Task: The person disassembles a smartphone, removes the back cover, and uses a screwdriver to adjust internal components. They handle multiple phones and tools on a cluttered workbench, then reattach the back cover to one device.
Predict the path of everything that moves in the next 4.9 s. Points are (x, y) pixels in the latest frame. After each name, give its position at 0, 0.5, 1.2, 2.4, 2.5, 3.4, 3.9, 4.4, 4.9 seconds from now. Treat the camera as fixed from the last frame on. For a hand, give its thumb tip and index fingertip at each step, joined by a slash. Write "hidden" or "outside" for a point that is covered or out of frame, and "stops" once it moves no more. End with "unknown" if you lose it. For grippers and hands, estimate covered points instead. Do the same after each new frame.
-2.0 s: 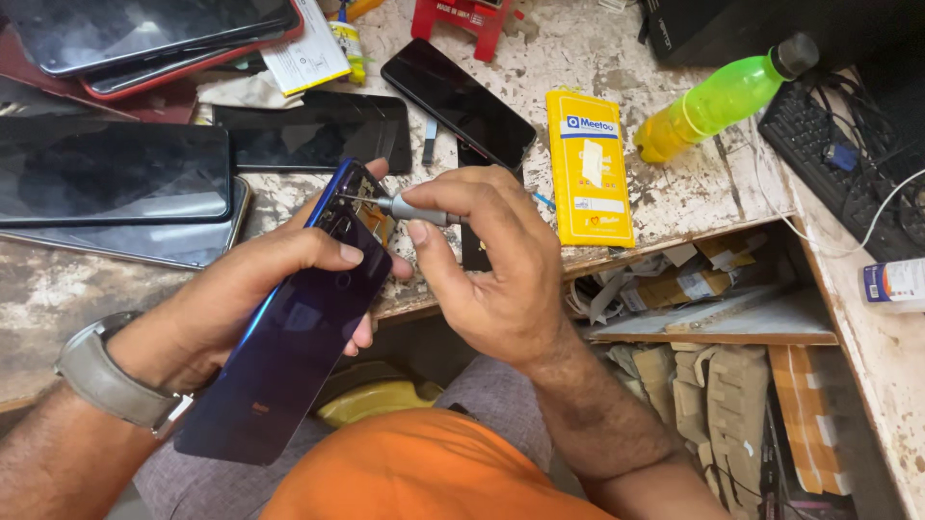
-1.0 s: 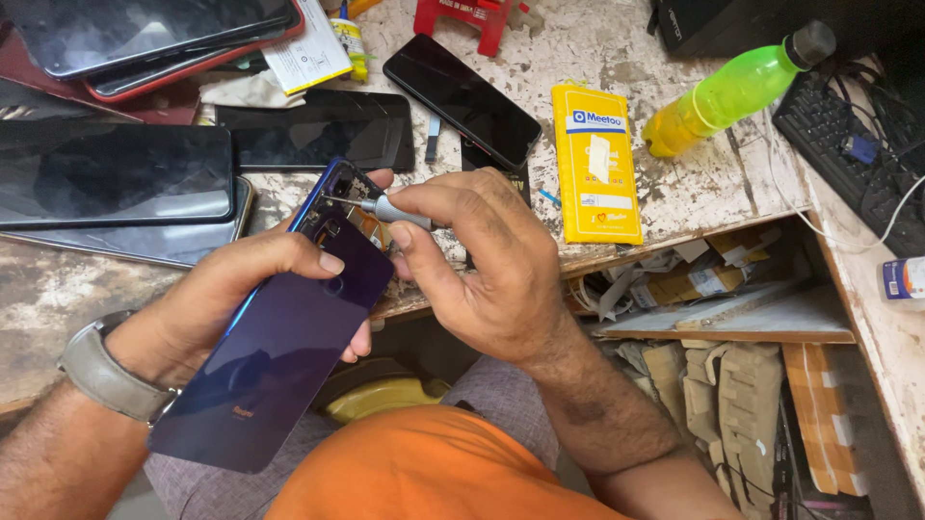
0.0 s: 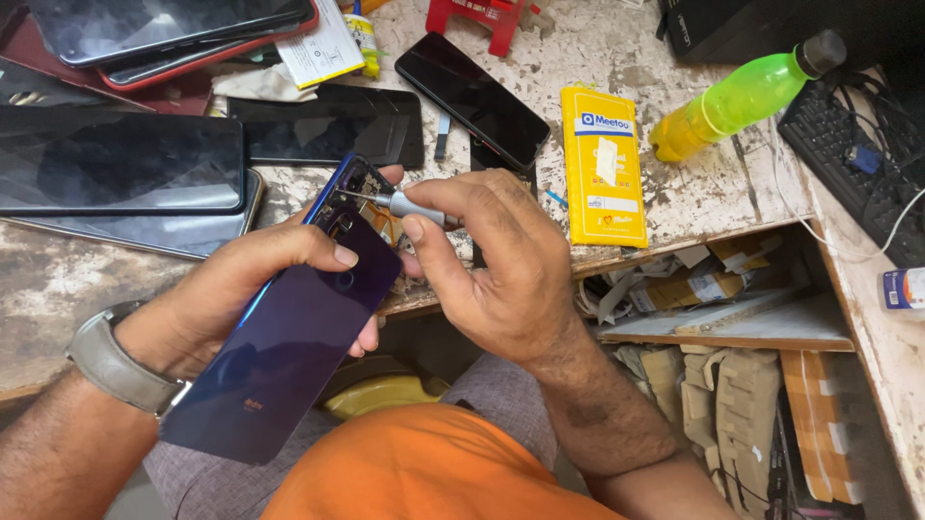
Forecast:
blue smartphone body with exposed circuit board: (360, 205) (365, 206) (370, 209) (360, 204) (357, 199) (314, 155) (302, 160) (346, 202) (352, 245)
purple-blue Redmi back cover: (285, 338) (291, 336) (296, 335) (292, 334) (290, 331) (353, 295) (355, 290) (321, 368) (314, 402)
silver precision screwdriver: (416, 208) (417, 209) (412, 212) (456, 192) (475, 187) (413, 344) (415, 350) (489, 275) (471, 245)
left hand: (337, 254)/(393, 254) (343, 259)/(398, 185) (344, 260)/(403, 182) (326, 273)/(388, 179) (327, 270)/(385, 170) (356, 230)/(294, 94) (345, 211)/(283, 95) (327, 276)/(372, 148) (339, 321)/(409, 280)
right hand: (411, 220)/(418, 192) (406, 219)/(420, 200) (417, 234)/(418, 193) (459, 213)/(482, 189) (498, 201)/(503, 184) (347, 433)/(401, 303) (355, 414)/(400, 303) (437, 254)/(440, 236) (413, 226)/(394, 199)

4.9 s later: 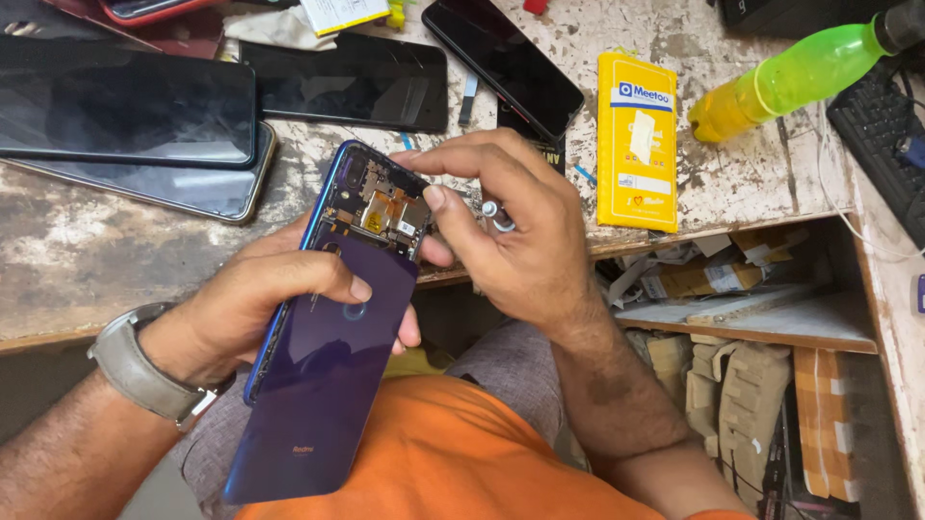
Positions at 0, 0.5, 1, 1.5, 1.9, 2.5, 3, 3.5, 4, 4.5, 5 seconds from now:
blue smartphone body with exposed circuit board: (370, 209) (354, 218) (346, 225) (352, 223) (385, 220) (381, 227) (385, 232) (387, 235) (385, 228) (391, 227) (394, 231)
purple-blue Redmi back cover: (325, 371) (337, 371) (342, 370) (344, 365) (328, 371) (319, 382) (322, 382) (316, 381) (314, 377) (322, 374) (330, 380)
silver precision screwdriver: (499, 217) (414, 222) (387, 242) (407, 221) (523, 198) (497, 184) (409, 200) (425, 194) (549, 111) (478, 189) (461, 186)
left hand: (354, 288)/(426, 251) (352, 291)/(403, 261) (361, 286)/(413, 242) (364, 283)/(407, 239) (349, 304)/(425, 214) (342, 308)/(424, 220) (356, 304)/(428, 237) (353, 300)/(427, 237) (355, 299)/(424, 186) (358, 295)/(426, 199) (365, 298)/(425, 201)
right hand: (437, 192)/(420, 161) (364, 212)/(366, 161) (360, 215)/(357, 155) (373, 204)/(376, 143) (447, 189)/(441, 164) (430, 171)/(425, 154) (416, 195)/(393, 158) (404, 174)/(401, 152) (583, 79)/(532, 76) (489, 195)/(514, 173) (460, 184)/(478, 160)

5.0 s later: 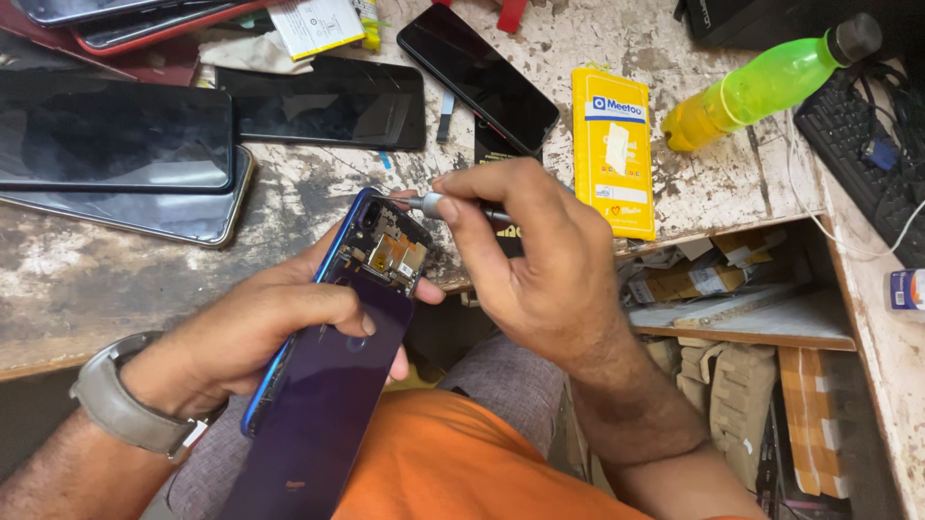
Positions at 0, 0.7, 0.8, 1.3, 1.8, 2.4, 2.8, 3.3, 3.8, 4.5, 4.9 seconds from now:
blue smartphone body with exposed circuit board: (379, 251) (375, 249) (373, 245) (373, 241) (374, 255) (376, 243) (374, 242) (368, 242) (369, 232) (358, 238) (344, 233)
purple-blue Redmi back cover: (321, 403) (321, 404) (322, 402) (321, 396) (333, 400) (327, 393) (326, 394) (319, 394) (319, 386) (311, 390) (318, 374)
silver precision screwdriver: (442, 207) (441, 192) (448, 185) (445, 186) (448, 206) (439, 188) (445, 194) (468, 180) (519, 209) (482, 232) (505, 163)
left hand: (352, 319)/(409, 219) (352, 320)/(410, 224) (351, 320)/(409, 227) (349, 313)/(401, 211) (355, 319)/(407, 217) (353, 315)/(410, 217) (353, 314)/(408, 214) (345, 318)/(397, 191) (333, 315)/(395, 184) (326, 325)/(391, 203) (315, 326)/(376, 180)
right hand: (441, 204)/(457, 181) (411, 207)/(415, 156) (404, 205)/(424, 152) (426, 203)/(440, 171) (420, 213)/(437, 166) (432, 194)/(441, 151) (437, 212)/(441, 176) (478, 200)/(490, 170) (473, 208)/(471, 198) (423, 238)/(423, 208) (507, 179)/(505, 150)

